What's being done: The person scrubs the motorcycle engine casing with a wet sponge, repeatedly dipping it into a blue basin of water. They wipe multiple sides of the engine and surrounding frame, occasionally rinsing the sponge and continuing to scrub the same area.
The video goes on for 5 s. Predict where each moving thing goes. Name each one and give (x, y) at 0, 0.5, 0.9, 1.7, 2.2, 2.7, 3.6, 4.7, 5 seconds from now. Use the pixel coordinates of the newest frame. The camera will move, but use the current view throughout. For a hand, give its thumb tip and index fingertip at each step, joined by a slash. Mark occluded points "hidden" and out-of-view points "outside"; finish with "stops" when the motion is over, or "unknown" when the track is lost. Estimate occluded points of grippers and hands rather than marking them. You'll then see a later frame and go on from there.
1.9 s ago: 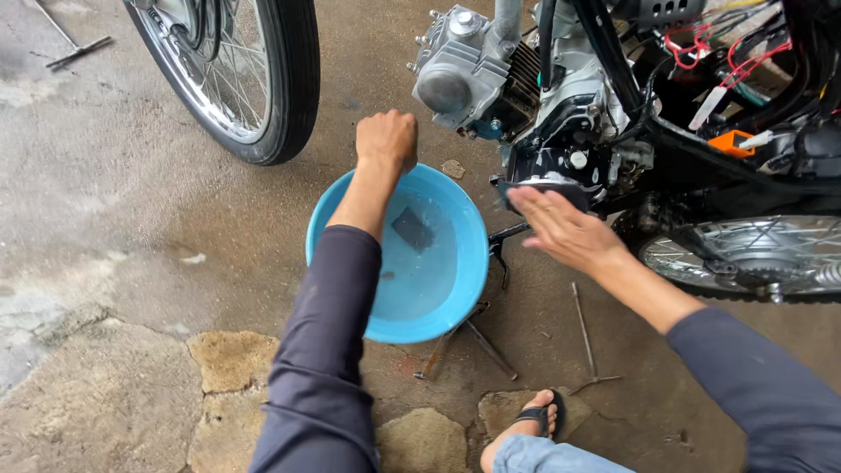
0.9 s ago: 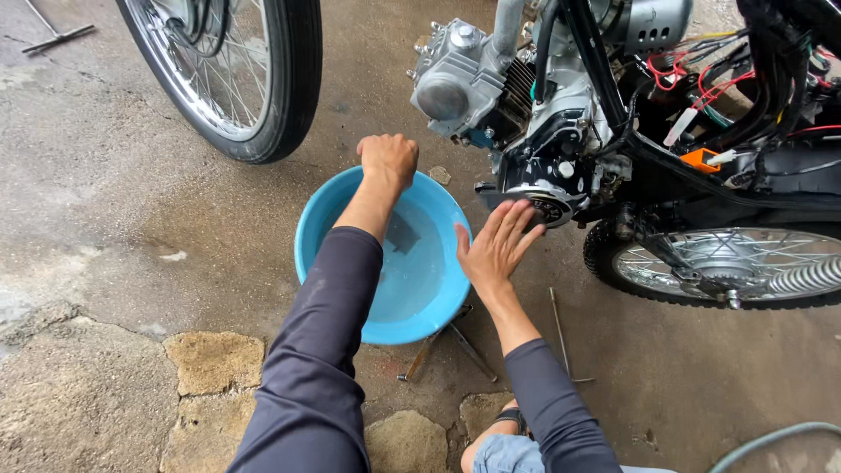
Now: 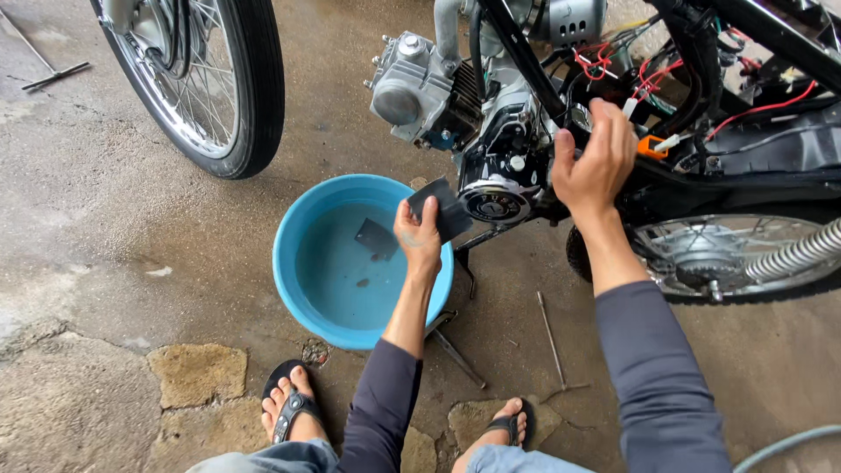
dark gray sandpaper sheet: (439, 210) (467, 203) (461, 200) (490, 184) (468, 183) (481, 180) (471, 177) (447, 185) (498, 209)
left hand: (431, 199)/(424, 198) (483, 215)/(460, 190) (463, 204)/(463, 184) (504, 202)/(502, 182) (466, 192)/(470, 179) (488, 186)/(491, 175) (471, 182)/(474, 168) (457, 187)/(459, 185) (481, 226)/(497, 184)
right hand: (562, 136)/(587, 104) (536, 130)/(569, 123) (538, 129)/(571, 125) (545, 123)/(573, 117) (541, 125)/(574, 118) (542, 121)/(574, 116) stops

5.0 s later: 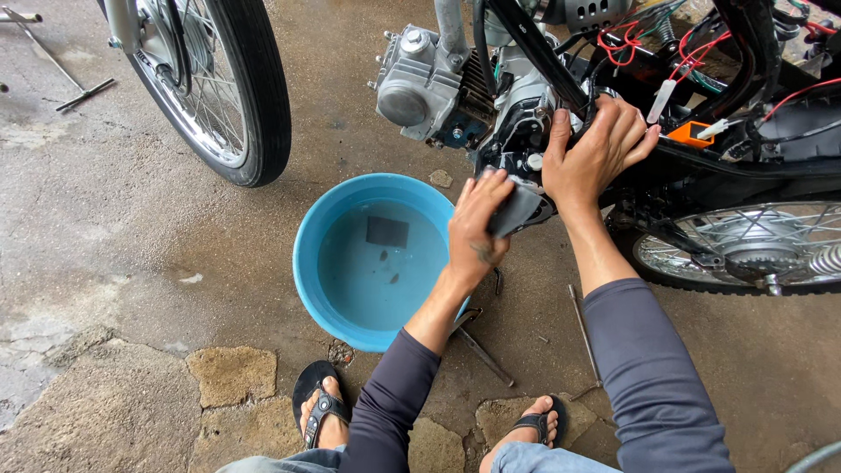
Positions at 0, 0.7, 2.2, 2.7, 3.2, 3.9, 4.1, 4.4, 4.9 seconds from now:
dark gray sandpaper sheet: (511, 208) (520, 201) (524, 204) (473, 200) (515, 202) (526, 201) (500, 196) (515, 198) (492, 199)
left hand: (495, 226)/(509, 181) (537, 219)/(524, 183) (540, 225)/(532, 186) (470, 210)/(479, 177) (529, 210)/(519, 177) (536, 210)/(529, 178) (489, 220)/(507, 171) (522, 207)/(521, 176) (488, 223)/(499, 174)
right hand: (562, 110)/(594, 105) (564, 110)/(596, 102) (574, 122)/(595, 106) (547, 130)/(604, 129) (547, 122)/(598, 104) (543, 120)/(598, 129) (547, 121)/(602, 132) stops

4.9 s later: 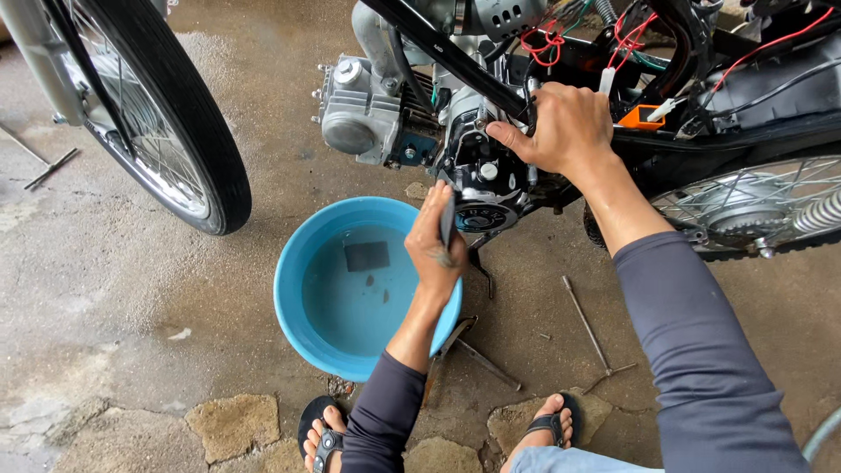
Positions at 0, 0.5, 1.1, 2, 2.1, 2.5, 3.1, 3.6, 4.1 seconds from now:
dark gray sandpaper sheet: (447, 214) (491, 213) (456, 216) (490, 212) (467, 212) (460, 214) (485, 212) (446, 216) (457, 214)
left hand: (448, 237)/(448, 188) (496, 219)/(494, 194) (463, 213)/(460, 196) (494, 222)/(493, 194) (470, 222)/(470, 192) (465, 220)/(458, 190) (500, 222)/(487, 193) (446, 220)/(447, 197) (454, 235)/(443, 190)
right hand: (488, 127)/(548, 125) (487, 129)/(536, 111) (494, 132)/(536, 101) (496, 129)/(541, 95) (495, 128)/(540, 96) (491, 127)/(554, 121) (488, 127)/(549, 118) (497, 127)/(543, 101) (493, 126)/(555, 122)

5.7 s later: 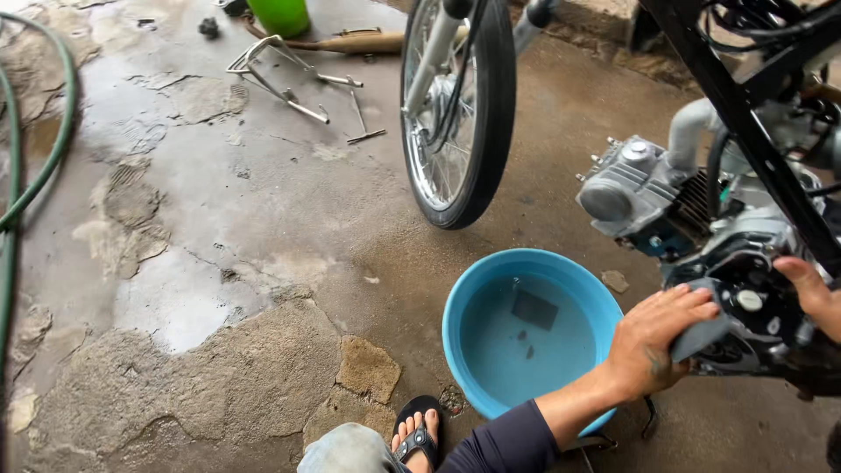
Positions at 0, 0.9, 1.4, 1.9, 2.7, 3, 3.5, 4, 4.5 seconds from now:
dark gray sandpaper sheet: (700, 325) (679, 305) (670, 306) (711, 323) (733, 335) (688, 326) (748, 345) (702, 354) (669, 350)
left hand: (686, 358)/(712, 307) (679, 304)/(697, 282) (659, 318)/(689, 282) (711, 333)/(719, 297) (743, 345)/(746, 313) (670, 347)/(697, 295) (730, 360)/(776, 351) (672, 352)/(724, 358) (634, 344)/(694, 358)

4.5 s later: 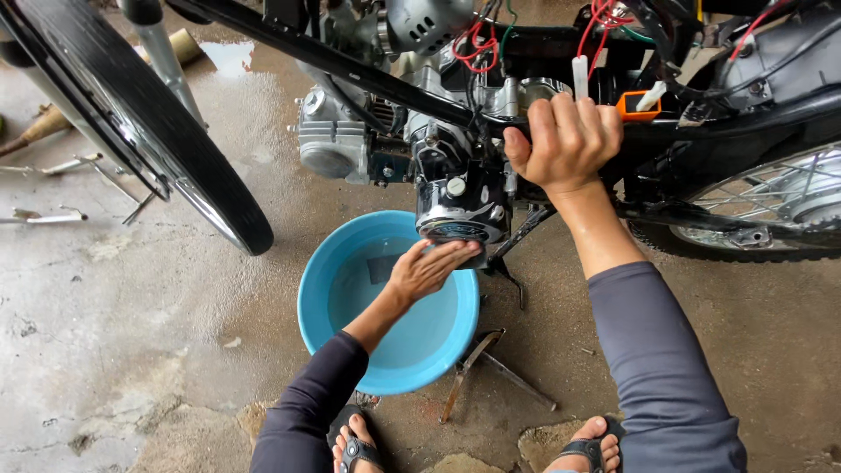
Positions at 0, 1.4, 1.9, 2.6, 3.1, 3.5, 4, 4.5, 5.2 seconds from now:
dark gray sandpaper sheet: (460, 252) (475, 260) (473, 262) (451, 263) (436, 258) (431, 254) (461, 251) (422, 249) (467, 255)
left hand: (438, 263)/(475, 248) (451, 264)/(488, 250) (453, 261)/(489, 249) (420, 269)/(463, 251) (413, 261)/(454, 254) (411, 253)/(452, 248) (433, 258)/(474, 242) (396, 253)/(437, 243) (457, 260)/(491, 247)

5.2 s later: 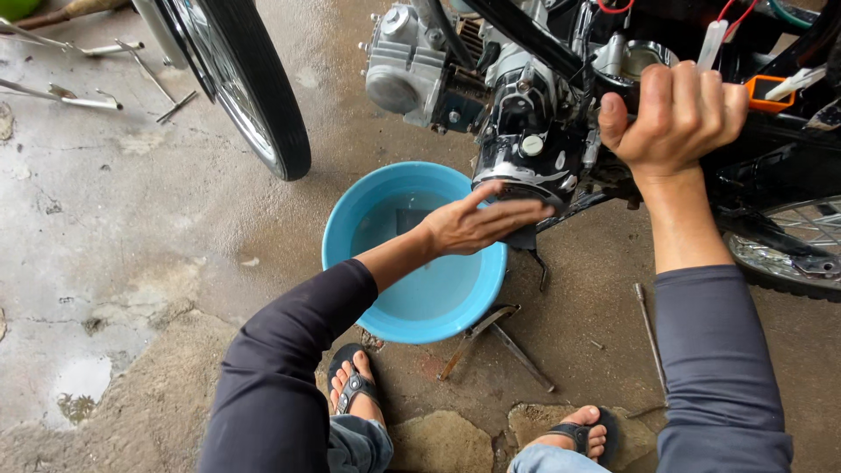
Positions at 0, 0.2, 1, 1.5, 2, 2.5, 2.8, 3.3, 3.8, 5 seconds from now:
dark gray sandpaper sheet: (518, 221) (496, 228) (471, 214) (467, 215) (480, 239) (513, 271) (556, 265) (486, 228) (523, 231) (471, 195)
left hand: (504, 224)/(546, 217) (476, 225)/(521, 219) (456, 212)/(497, 210) (452, 215)/(491, 212) (465, 241)/(499, 233) (438, 268)/(425, 267) (432, 248)/(430, 262) (495, 165)/(504, 166) (423, 205)/(417, 202) (412, 229)/(408, 226)
right hand: (610, 102)/(655, 99) (611, 103)/(652, 97) (612, 99)/(655, 95) (613, 101)/(652, 94) (499, 282)/(521, 248) (523, 271)/(519, 271) (567, 269)/(562, 263) (503, 218)/(482, 199) (556, 229)/(521, 209) (492, 201)/(462, 177)

